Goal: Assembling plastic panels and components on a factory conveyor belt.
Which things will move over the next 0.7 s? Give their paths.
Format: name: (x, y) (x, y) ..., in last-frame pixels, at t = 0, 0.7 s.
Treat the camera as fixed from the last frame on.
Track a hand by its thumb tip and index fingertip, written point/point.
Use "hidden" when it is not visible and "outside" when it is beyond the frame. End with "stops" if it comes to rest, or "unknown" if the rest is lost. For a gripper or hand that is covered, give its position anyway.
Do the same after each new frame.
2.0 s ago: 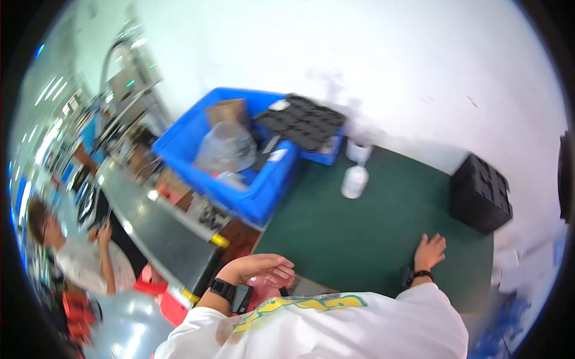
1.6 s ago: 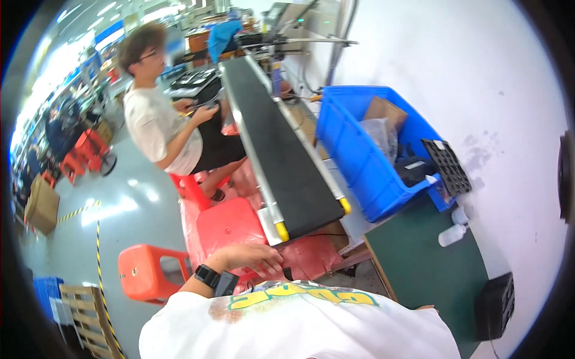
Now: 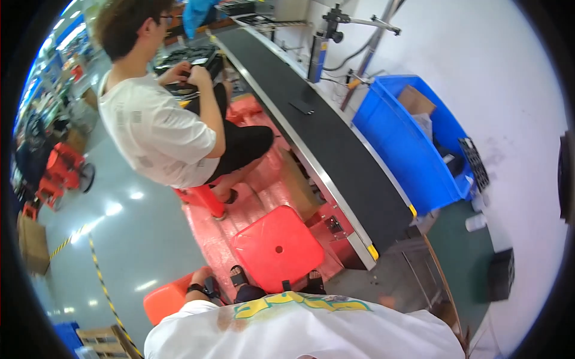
left hand: (211, 268)/(211, 269) (309, 142)/(314, 135)
right hand: (375, 300)/(379, 300) (253, 310)/(251, 308)

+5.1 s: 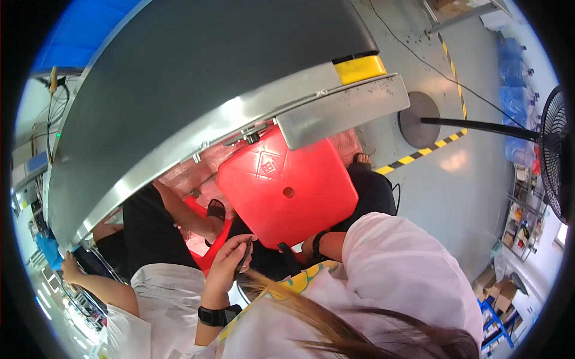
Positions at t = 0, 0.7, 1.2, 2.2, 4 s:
flat black battery cell: (243, 256) (244, 269) (241, 251) (263, 251) (238, 223)
left hand: (243, 245)/(253, 238) (239, 257)/(247, 249) (239, 243)/(245, 238) (256, 237)/(265, 233) (234, 210)/(242, 209)
right hand: (293, 263)/(296, 263) (340, 197)/(338, 190) (459, 184)/(460, 173) (424, 204)/(423, 185) (521, 120)/(525, 120)

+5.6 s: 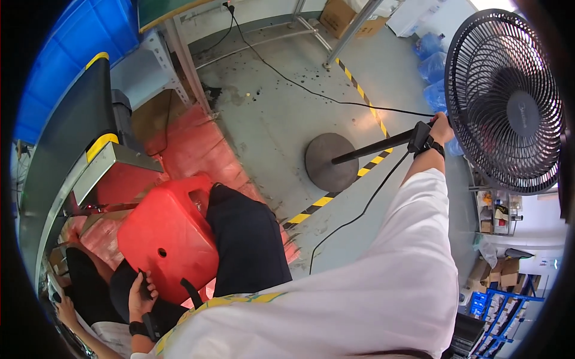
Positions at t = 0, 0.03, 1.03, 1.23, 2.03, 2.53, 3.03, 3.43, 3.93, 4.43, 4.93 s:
flat black battery cell: (145, 286) (144, 286) (131, 297) (137, 295) (137, 288) (133, 283) (140, 284) stops
left hand: (138, 273)/(147, 273) (138, 273)/(147, 273) (127, 285)/(133, 284) (131, 284)/(140, 281) (130, 279)/(138, 277) (125, 276)/(137, 273) (130, 274)/(140, 273) (133, 270)/(143, 268) stops
right hand: (438, 113)/(436, 116) (438, 113)/(436, 116) (299, 159)/(298, 163) (219, 232)/(228, 229) (201, 236)/(212, 240) (206, 244)/(217, 250) (211, 247)/(226, 249) (219, 233)/(233, 238) stops

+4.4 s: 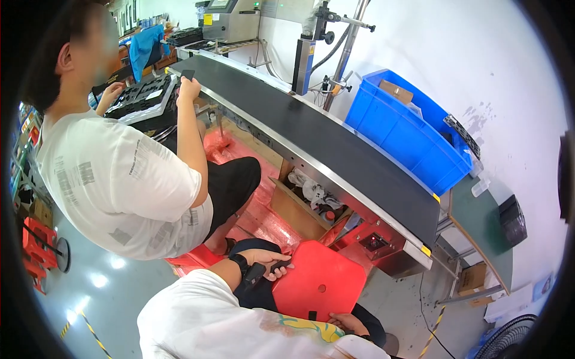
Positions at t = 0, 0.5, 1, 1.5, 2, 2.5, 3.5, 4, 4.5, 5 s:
flat black battery cell: (280, 265) (280, 264) (280, 265) (278, 261) (279, 262) (279, 262) (279, 264) (315, 246) (333, 246) (341, 253)
flat black battery cell: hidden hidden hidden hidden hidden hidden (301, 125) (301, 125) (301, 125) (375, 177)
left hand: (290, 257)/(293, 268) (290, 256)/(293, 267) (289, 257)/(292, 268) (285, 255)/(290, 266) (287, 254)/(290, 266) (286, 254)/(290, 266) (287, 256)/(291, 267) (315, 233)/(333, 240) (335, 239)/(353, 243) (338, 247)/(352, 246)
right hand: (331, 314)/(328, 324) (331, 314)/(327, 323) (330, 314)/(326, 323) (327, 313)/(324, 323) (326, 314)/(323, 324) (327, 313)/(324, 324) (329, 314)/(325, 326) (377, 292)/(375, 290) (374, 164)/(385, 153) (384, 188)/(387, 173)

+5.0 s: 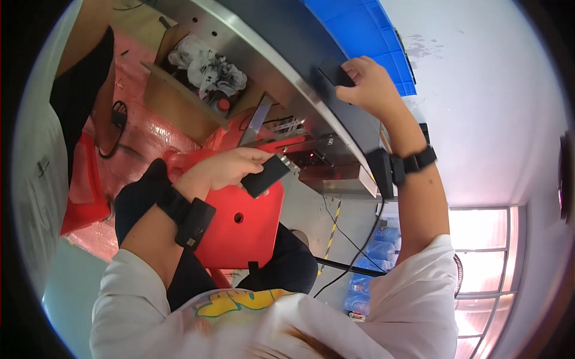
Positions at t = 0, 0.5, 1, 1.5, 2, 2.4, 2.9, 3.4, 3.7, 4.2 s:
flat black battery cell: (265, 176) (261, 203) (256, 229) (337, 54) (335, 21) (338, 52) (322, 127) (284, 161) (283, 164) (337, 13)
flat black battery cell: (336, 74) (271, 192) (263, 223) (341, 45) (336, 17) (339, 46) (318, 119) (275, 157) (272, 160) (338, 9)
flat black battery cell: hidden hidden outside outside outside (331, 46) (300, 113) (256, 160) (251, 163) (323, 5)
left hand: (262, 169)/(279, 165) (263, 141)/(281, 171) (270, 161)/(285, 205) (265, 162)/(273, 180) (265, 166)/(266, 176) (266, 166)/(265, 174) (269, 147)/(300, 160) (259, 152)/(285, 163) (261, 156)/(286, 167) (250, 128)/(275, 141)
right hand: (341, 91)/(344, 71) (294, 203)/(281, 178) (281, 238)/(259, 202) (340, 92)/(345, 54) (333, 33)/(335, 17) (340, 61)/(343, 49) (335, 147)/(323, 102) (296, 183)/(287, 145) (292, 186)/(284, 146) (334, 27)/(340, 7)

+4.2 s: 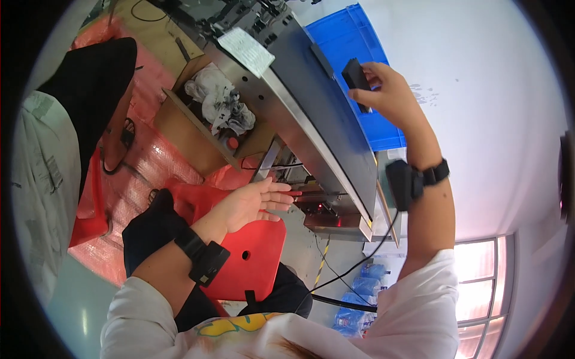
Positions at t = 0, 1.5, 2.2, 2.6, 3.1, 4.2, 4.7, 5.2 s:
flat black battery cell: (322, 60) (327, 152) hidden hidden hidden hidden hidden hidden
flat black battery cell: hidden hidden (290, 5) (290, 5) (290, 5) (322, 116) (279, 149) (222, 240)
black plastic tray with white label: (244, 22) (298, 111) (323, 153) (335, 167) (340, 186) (391, 189) (379, 170) (391, 174)
left hand: (270, 179)/(289, 190) (304, 142)/(305, 145) (322, 188)/(325, 182) (328, 201)/(332, 195) (332, 215)/(336, 213) (346, 130)/(353, 127) (360, 189)/(380, 179) (251, 260)/(259, 243)
right hand: (354, 96)/(360, 74) (347, 157)/(349, 135) (332, 124)/(342, 105) (349, 141)/(354, 119) (361, 225)/(375, 199) (388, 214)/(395, 204) (382, 195)/(383, 178) (371, 150)/(382, 133)

